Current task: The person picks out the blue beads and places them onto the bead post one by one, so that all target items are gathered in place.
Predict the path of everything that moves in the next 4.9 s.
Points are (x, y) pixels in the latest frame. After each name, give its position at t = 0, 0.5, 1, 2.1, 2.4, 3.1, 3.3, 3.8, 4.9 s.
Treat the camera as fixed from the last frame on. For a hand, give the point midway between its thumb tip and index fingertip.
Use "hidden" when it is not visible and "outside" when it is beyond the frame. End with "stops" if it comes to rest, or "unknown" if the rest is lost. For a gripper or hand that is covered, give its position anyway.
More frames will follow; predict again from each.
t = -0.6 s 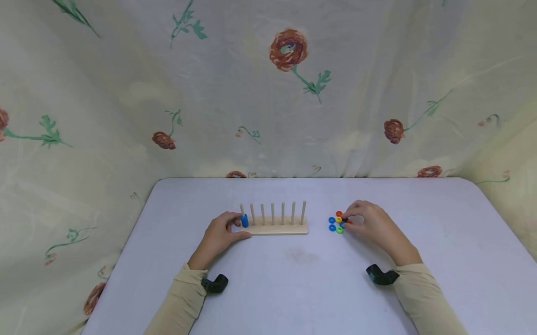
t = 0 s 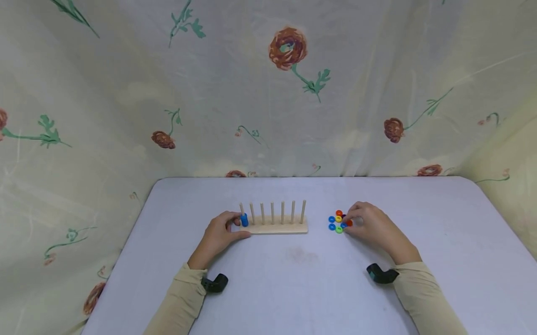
blue bead: (343, 225) (343, 224) (343, 219) (322, 201) (300, 194) (249, 198) (241, 202) (240, 202) (243, 214)
right hand: (345, 223) (344, 223) (344, 217) (323, 200) (303, 194) (255, 198) (248, 200) stops

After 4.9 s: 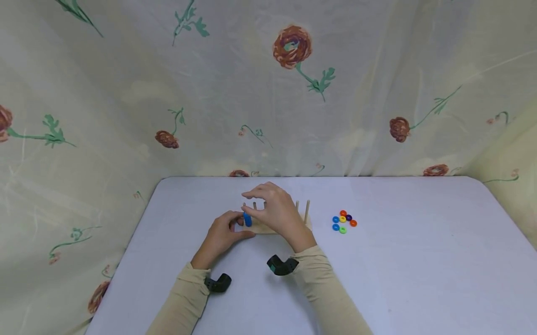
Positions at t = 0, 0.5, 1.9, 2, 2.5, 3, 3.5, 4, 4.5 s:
blue bead: (336, 227) (336, 227) (336, 227) (336, 227) (336, 226) (336, 226) (335, 223) (332, 215) (313, 200)
right hand: (251, 200) (270, 196) (340, 220) (340, 221) (336, 224) (337, 224) (336, 220) (332, 212) (315, 199)

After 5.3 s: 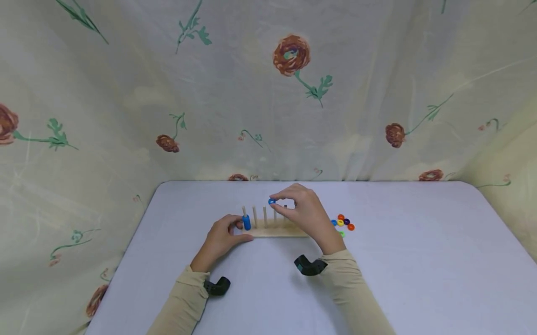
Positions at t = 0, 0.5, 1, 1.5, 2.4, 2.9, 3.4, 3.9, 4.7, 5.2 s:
blue bead: (272, 201) (247, 203) (243, 205) (245, 215) stops
right hand: (276, 201) (254, 202) (250, 204) (250, 201) (279, 191) (314, 192) (331, 206) (336, 217) (335, 220) (334, 213)

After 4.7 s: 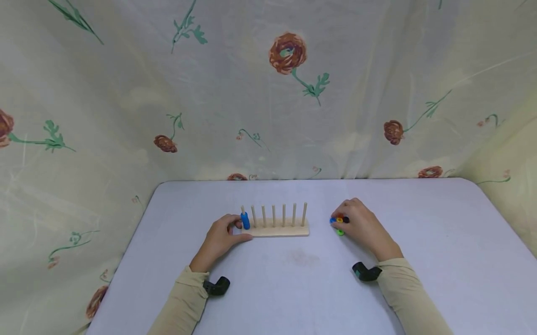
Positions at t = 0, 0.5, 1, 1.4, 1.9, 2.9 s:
blue bead: (332, 221) (332, 214) (329, 211) (323, 203) (288, 193) (243, 204)
right hand: (334, 219) (333, 212) (331, 209) (324, 202) (292, 193) (250, 203)

